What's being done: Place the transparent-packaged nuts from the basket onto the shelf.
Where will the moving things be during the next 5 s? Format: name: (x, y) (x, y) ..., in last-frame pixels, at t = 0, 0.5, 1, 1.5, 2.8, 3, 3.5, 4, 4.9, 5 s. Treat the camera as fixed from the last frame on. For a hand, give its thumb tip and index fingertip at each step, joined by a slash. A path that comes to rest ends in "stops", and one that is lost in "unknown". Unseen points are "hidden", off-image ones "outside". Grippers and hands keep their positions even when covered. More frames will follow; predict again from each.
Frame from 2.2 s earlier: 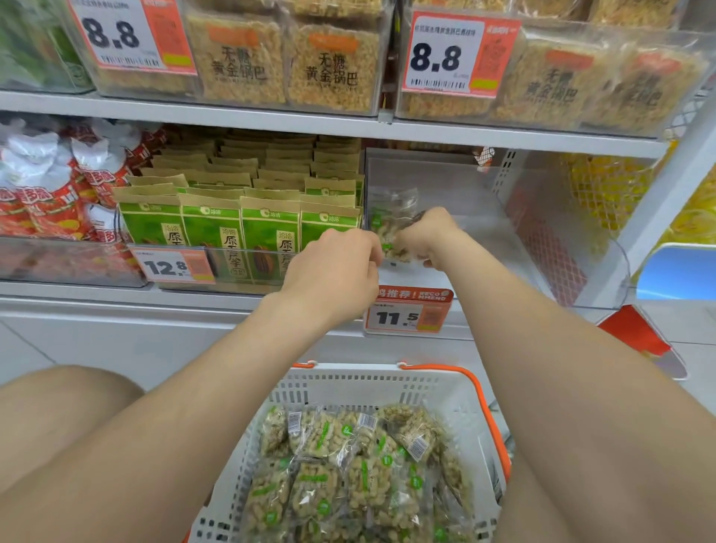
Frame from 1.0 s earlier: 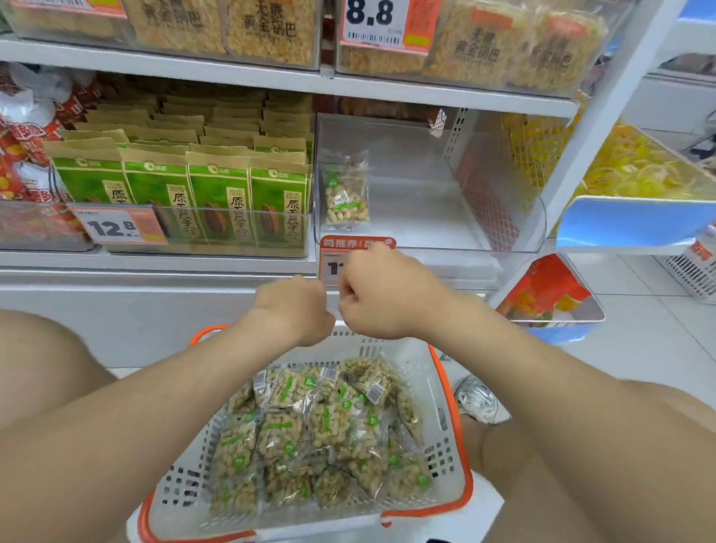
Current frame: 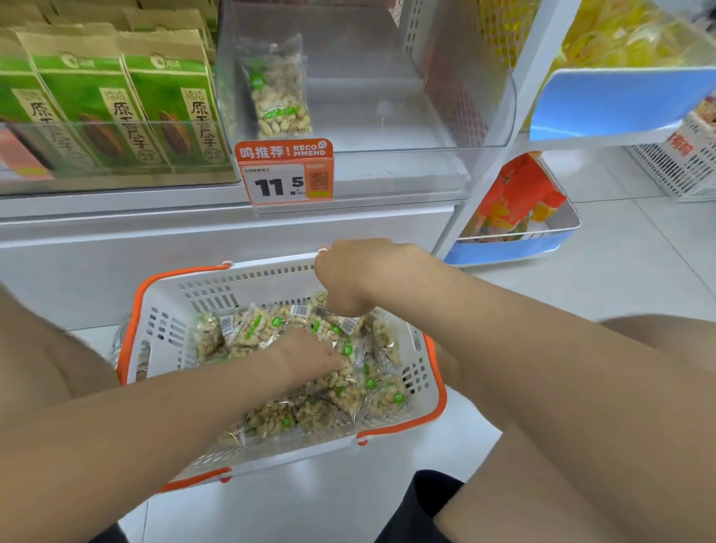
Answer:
clear nut packet with green label: (328, 334) (334, 308) (265, 179) (278, 53) (263, 92) stops
clear nut packet with green label: (257, 327) (257, 327) (257, 327) (257, 327) (257, 327) (257, 327) (257, 327) (272, 320) (284, 290) (270, 257)
left hand: (300, 362)/(332, 353) (332, 261)/(321, 274) (250, 78)/(244, 117) (235, 103)/(235, 92) (185, 101)/(192, 135) (213, 179)/(205, 188) (227, 316)/(236, 323) (254, 338)/(296, 328) (303, 246)/(272, 245) (297, 206)/(270, 205)
right hand: (345, 284)/(345, 287) (342, 264)/(345, 267) (251, 168)/(282, 165) (278, 20)/(325, 67) (317, 103)/(324, 102) (256, 65)/(254, 92) (294, 284)/(297, 287) (288, 281)/(280, 282) (302, 268)/(315, 253) (302, 230)/(302, 230)

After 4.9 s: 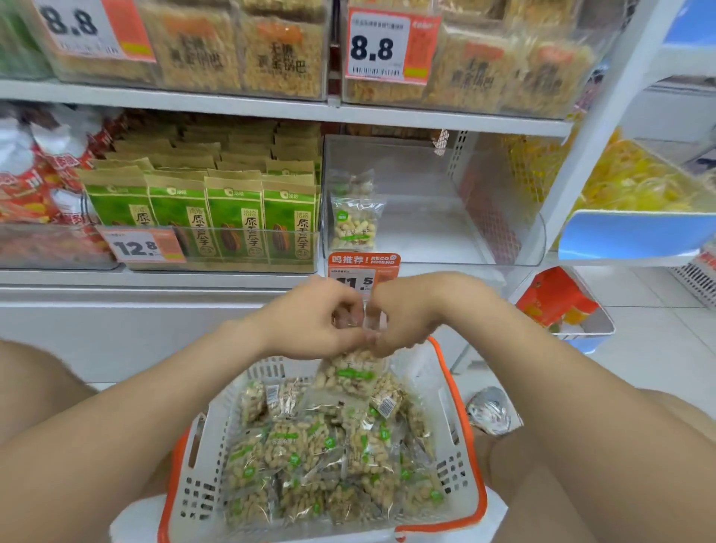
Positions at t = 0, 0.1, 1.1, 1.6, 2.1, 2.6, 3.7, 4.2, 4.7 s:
clear nut packet with green label: (352, 369) (347, 341) (357, 231) (357, 232) (346, 227) (362, 238) stops
clear nut packet with green label: (370, 446) (370, 446) (370, 446) (370, 446) (370, 446) (370, 446) (382, 450) (381, 397) (386, 322)
left hand: (374, 335)/(350, 331) (376, 305)/(355, 302) (330, 223)/(336, 213) (329, 223)/(335, 228) (323, 217)/(317, 208) (362, 379)/(354, 376) (350, 469)/(372, 436) (386, 405)/(364, 394) (374, 301)/(360, 316)
right hand: (372, 353)/(381, 341) (375, 322)/(375, 322) (361, 225)/(376, 218) (356, 246)/(381, 231) (363, 202)/(362, 194) (391, 349)/(396, 355) (418, 428)/(415, 429) (417, 372)/(414, 375) (379, 301)/(402, 286)

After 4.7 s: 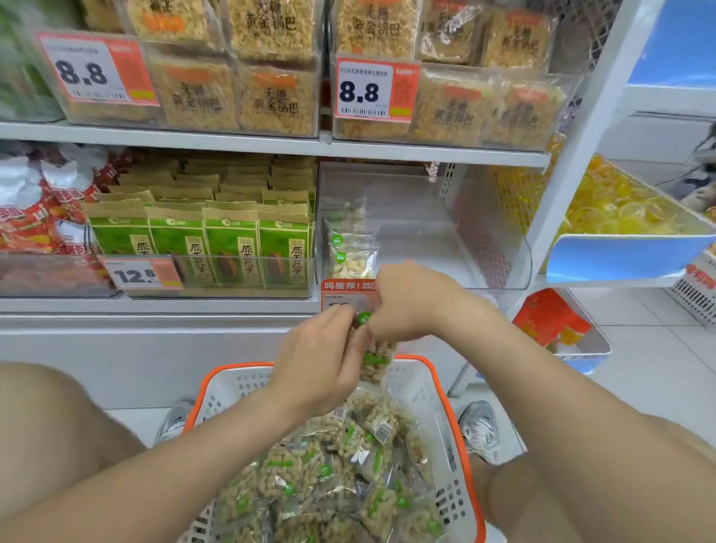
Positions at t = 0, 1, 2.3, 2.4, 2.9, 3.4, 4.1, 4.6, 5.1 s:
clear nut packet with green label: (375, 347) (357, 257) (346, 253) (346, 252) (355, 249) (351, 255) stops
left hand: (363, 327)/(350, 341) (326, 230)/(331, 213) (331, 261)/(326, 226) (331, 262)/(325, 228) (337, 264)/(339, 270) (342, 284)/(324, 281) (352, 324)/(354, 311) (353, 457)/(351, 447) (347, 452)/(347, 454)
right hand: (368, 326)/(390, 312) (351, 244)/(371, 249) (328, 270)/(363, 239) (324, 267)/(361, 236) (350, 271)/(377, 260) (412, 293)/(382, 300) (405, 303)/(409, 306) (427, 510)/(410, 500) (409, 525)/(369, 529)

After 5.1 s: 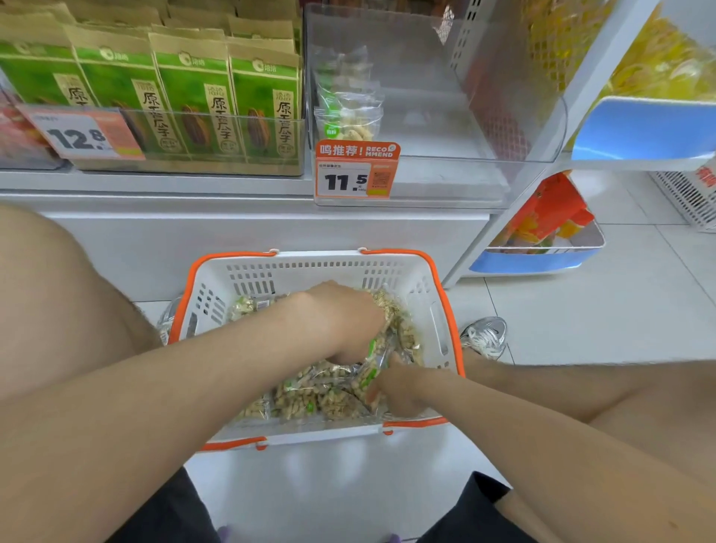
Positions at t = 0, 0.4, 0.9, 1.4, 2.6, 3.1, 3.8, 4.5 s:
clear nut packet with green label: (370, 377) (378, 371) (363, 330) (367, 285) (349, 127) stops
clear nut packet with green label: (408, 397) (408, 397) (408, 397) (408, 397) (408, 397) (408, 397) (401, 395) (342, 323)
left hand: (350, 331)/(349, 333) (350, 336)/(342, 335) (338, 349)/(338, 298) (365, 262)/(363, 263) (309, 150)/(327, 126) (311, 175)/(309, 170) (352, 327)/(348, 315) (296, 323)/(314, 294)
right hand: (405, 392)/(367, 397) (403, 403)/(375, 400) (355, 307)/(351, 307) (375, 220)/(364, 232) (370, 125)/(369, 129) (390, 117)/(367, 126) (422, 375)/(384, 377) (348, 344)/(340, 310)

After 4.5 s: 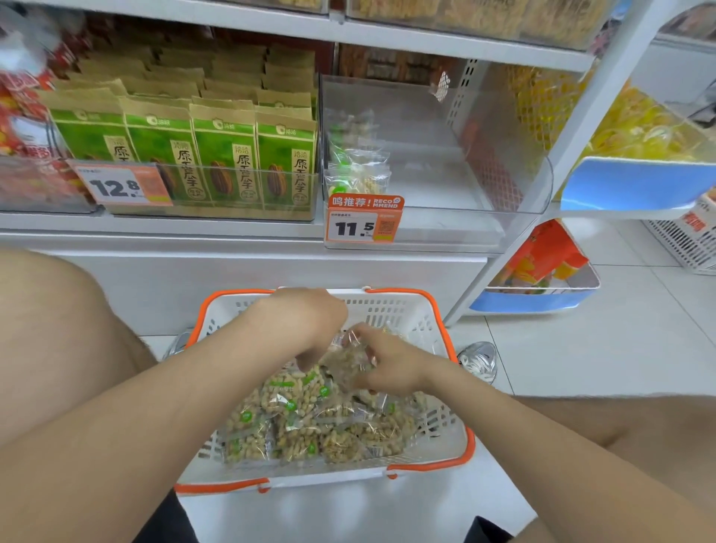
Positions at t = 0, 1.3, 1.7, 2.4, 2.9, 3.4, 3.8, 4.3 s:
clear nut packet with green label: (349, 360) (385, 128) (390, 177) (366, 175) (362, 179) (365, 176) (359, 170) (357, 178)
left hand: (305, 359)/(322, 331) (355, 166)/(345, 145) (326, 176)/(332, 177) (336, 165)/(333, 161) (349, 165)/(335, 163) (361, 164)/(344, 161) (330, 155)/(308, 159) (313, 175)/(314, 196)
right hand: (354, 382)/(347, 347) (380, 110)/(388, 97) (390, 176)/(386, 161) (388, 179)/(373, 179) (379, 189)/(362, 202) (384, 171)/(390, 195) (353, 177)/(373, 207) (358, 193)/(358, 211)

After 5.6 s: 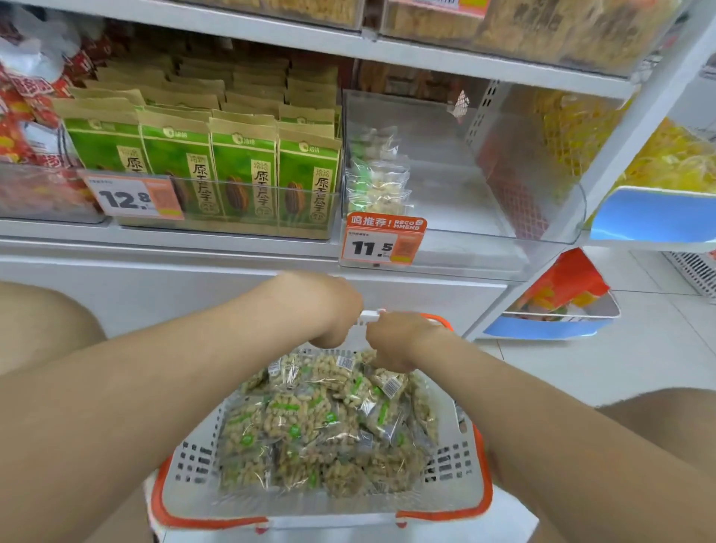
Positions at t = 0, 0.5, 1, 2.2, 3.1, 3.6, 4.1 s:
clear nut packet with green label: (387, 378) (387, 378) (393, 370) (454, 218) (432, 165) (413, 162) (419, 150)

